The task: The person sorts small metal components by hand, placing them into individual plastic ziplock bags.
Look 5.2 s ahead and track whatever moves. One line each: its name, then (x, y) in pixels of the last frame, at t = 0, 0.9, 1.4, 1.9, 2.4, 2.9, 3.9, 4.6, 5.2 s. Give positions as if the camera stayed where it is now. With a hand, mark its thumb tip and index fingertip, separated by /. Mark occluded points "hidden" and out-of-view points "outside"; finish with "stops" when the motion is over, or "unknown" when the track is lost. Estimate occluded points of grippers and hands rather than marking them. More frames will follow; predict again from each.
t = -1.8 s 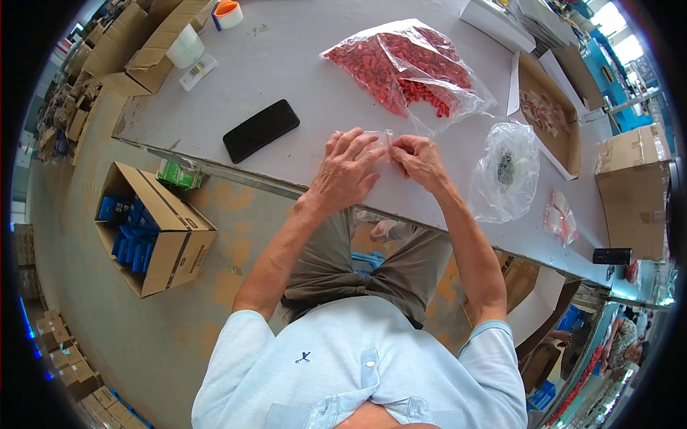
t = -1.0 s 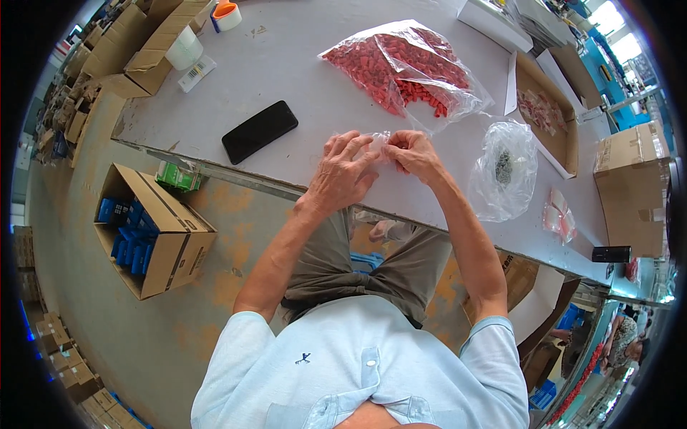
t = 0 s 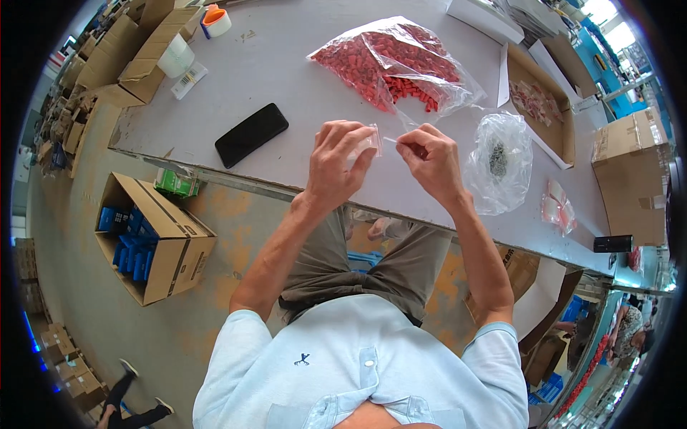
small clear ziplock bag: (393, 140) (402, 158) (410, 169) (416, 170) (418, 175) (414, 172) (418, 170) stops
left hand: (373, 153)/(372, 131) (401, 172)/(395, 173) (403, 174)/(398, 175) (405, 182)/(404, 180) (406, 179)/(404, 177) (402, 181)/(402, 178) (408, 177)/(408, 173) stops
right hand: (405, 143)/(403, 137) (402, 170)/(403, 172) (412, 172)/(413, 174) (415, 184)/(416, 183) (422, 186)/(424, 188) (416, 190)/(418, 191) (507, 155)/(504, 150) (498, 174)/(502, 165) (487, 165)/(489, 159)

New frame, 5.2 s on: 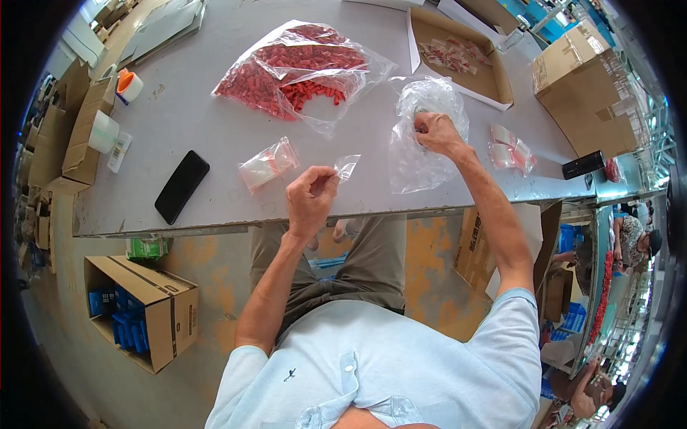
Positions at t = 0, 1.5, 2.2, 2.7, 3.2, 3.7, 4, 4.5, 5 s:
small clear ziplock bag: (346, 167) (343, 166) (346, 161) (342, 156) (347, 156) (340, 152) (334, 149) (324, 144) (338, 156)
left hand: (335, 178)/(334, 174) (334, 175)/(332, 173) (337, 159)/(336, 161) (335, 158)/(336, 159) (340, 157)/(338, 157) (332, 154)/(333, 154) (318, 146)/(320, 148) (307, 144)/(307, 145) (331, 155)/(330, 157)
right hand: (417, 134)/(418, 128) (428, 116)/(427, 120) (351, 148)/(350, 153) (346, 159)/(349, 153) (348, 144)/(350, 149) (360, 132)/(360, 138) (368, 136)/(363, 137) (368, 138)/(368, 141) (348, 155)/(350, 153)

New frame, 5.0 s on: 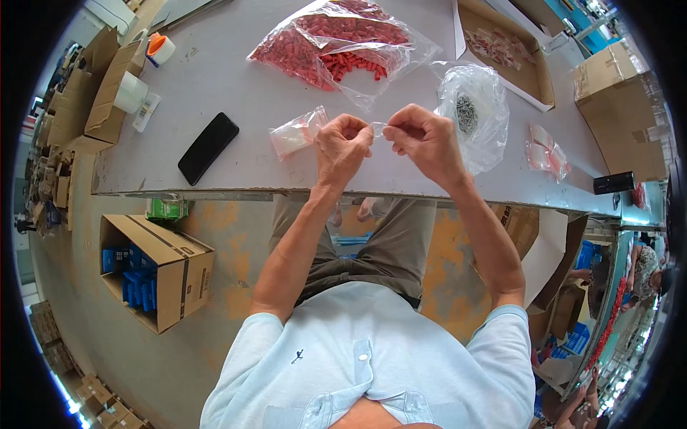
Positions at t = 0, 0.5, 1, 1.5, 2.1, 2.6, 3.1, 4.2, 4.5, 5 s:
small clear ziplock bag: (377, 130) (379, 132) (386, 137) (379, 128) (358, 128) (372, 134) (374, 140) (380, 142) (378, 146) (379, 150)
left hand: (369, 128)/(368, 130) (370, 131)/(370, 132) (379, 138)/(377, 137) (374, 131)/(372, 130) (349, 129)/(349, 130) (365, 134)/(364, 134) (371, 142)/(372, 138) (374, 143)/(374, 139) (371, 146)/(371, 146) (374, 150)/(375, 147)
right hand: (388, 129)/(391, 128) (398, 99)/(395, 99) (357, 72)/(357, 67) (362, 68)/(357, 65) (390, 127)/(383, 122) (379, 136)/(376, 130) (375, 145)/(378, 142) (388, 141)/(386, 142) (388, 143)/(387, 143) (384, 150)/(383, 148)

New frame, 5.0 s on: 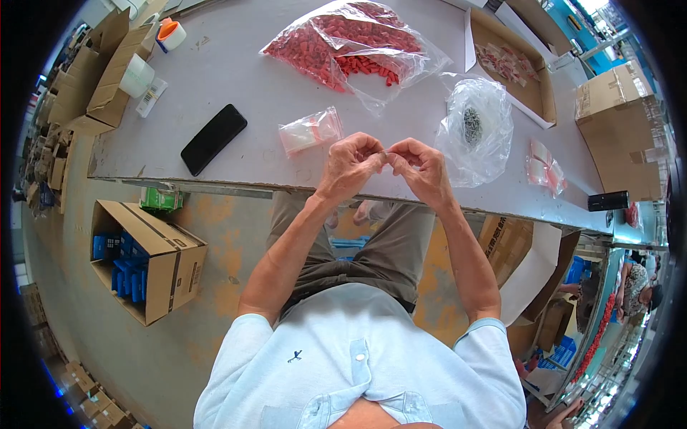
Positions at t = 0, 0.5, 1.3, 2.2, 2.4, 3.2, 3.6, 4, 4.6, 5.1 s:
small clear ziplock bag: (385, 156) (386, 161) (386, 166) (402, 164) (483, 104) hidden hidden hidden hidden hidden
small clear ziplock bag: hidden hidden hidden hidden hidden hidden (345, 124) (347, 99) (371, 148) (376, 156)
red plastic wall anchors: hidden (384, 166) (386, 171) (401, 172) (479, 105) hidden hidden hidden hidden hidden
left hand: (380, 156)/(382, 153) (376, 154)/(376, 151) (378, 157)/(379, 154) (385, 167)/(386, 162) (370, 163)/(369, 158) (318, 144)/(318, 133) (329, 151)/(331, 134) (320, 140)/(311, 121) (363, 154)/(360, 151) (366, 162)/(367, 159)
right hand: (391, 156)/(389, 154) (396, 155)/(395, 154) (388, 160)/(391, 150) (417, 164)/(413, 159) (501, 108)/(497, 101) (352, 122)/(353, 120) (349, 120)/(352, 123) (364, 111)/(368, 112) (381, 150)/(380, 145) (382, 154)/(386, 155)

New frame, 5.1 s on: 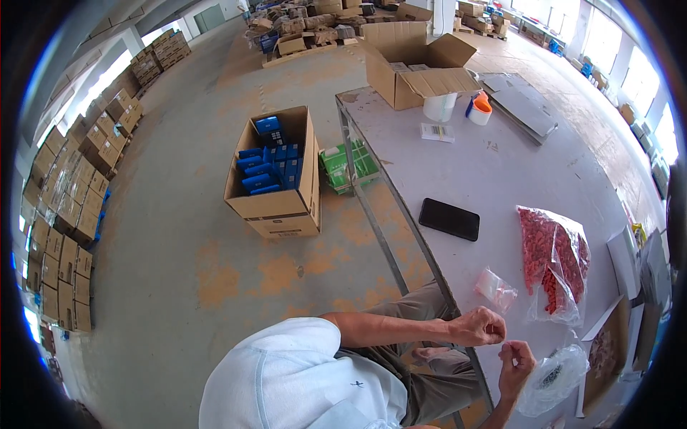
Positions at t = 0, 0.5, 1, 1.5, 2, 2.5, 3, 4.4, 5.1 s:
right hand: (508, 344)/(508, 347) (516, 352)/(520, 351) (497, 340)/(498, 339) (501, 347)/(500, 347) (501, 346)/(498, 344) (503, 352)/(503, 351) (503, 351)/(503, 352) (536, 365)/(537, 364) (510, 359)/(514, 357)

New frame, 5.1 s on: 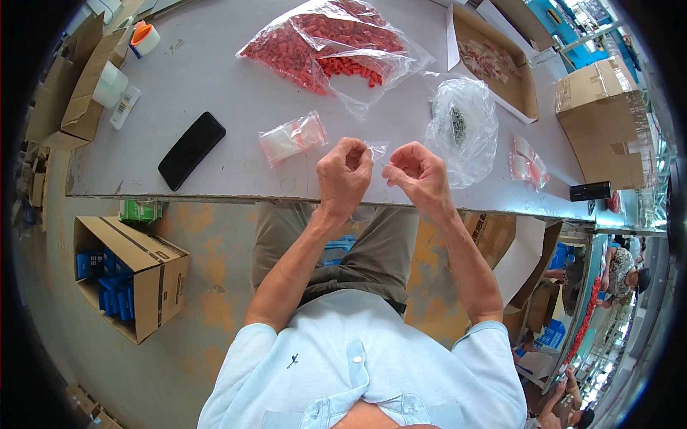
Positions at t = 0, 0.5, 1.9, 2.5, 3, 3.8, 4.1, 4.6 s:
small clear ziplock bag: (377, 152) (375, 152) (375, 151) (375, 152) (376, 151) (373, 147) (369, 147) (343, 140)
clear plastic bag of metal screws: (460, 130) (460, 130) (445, 130) (446, 132) stops
left hand: (367, 152)/(365, 150) (368, 154)/(366, 152) (366, 151)/(365, 151) (365, 153)/(363, 151) (366, 151)/(365, 150) (367, 149)/(365, 150) (362, 149)/(362, 149) (319, 140)/(318, 138)
right hand: (389, 166)/(392, 160) (403, 149)/(407, 142) (448, 127)/(445, 124) (439, 134)/(437, 125) (442, 130)/(438, 125) (379, 152)/(379, 142) (382, 142)/(382, 136) (345, 78)/(340, 66)

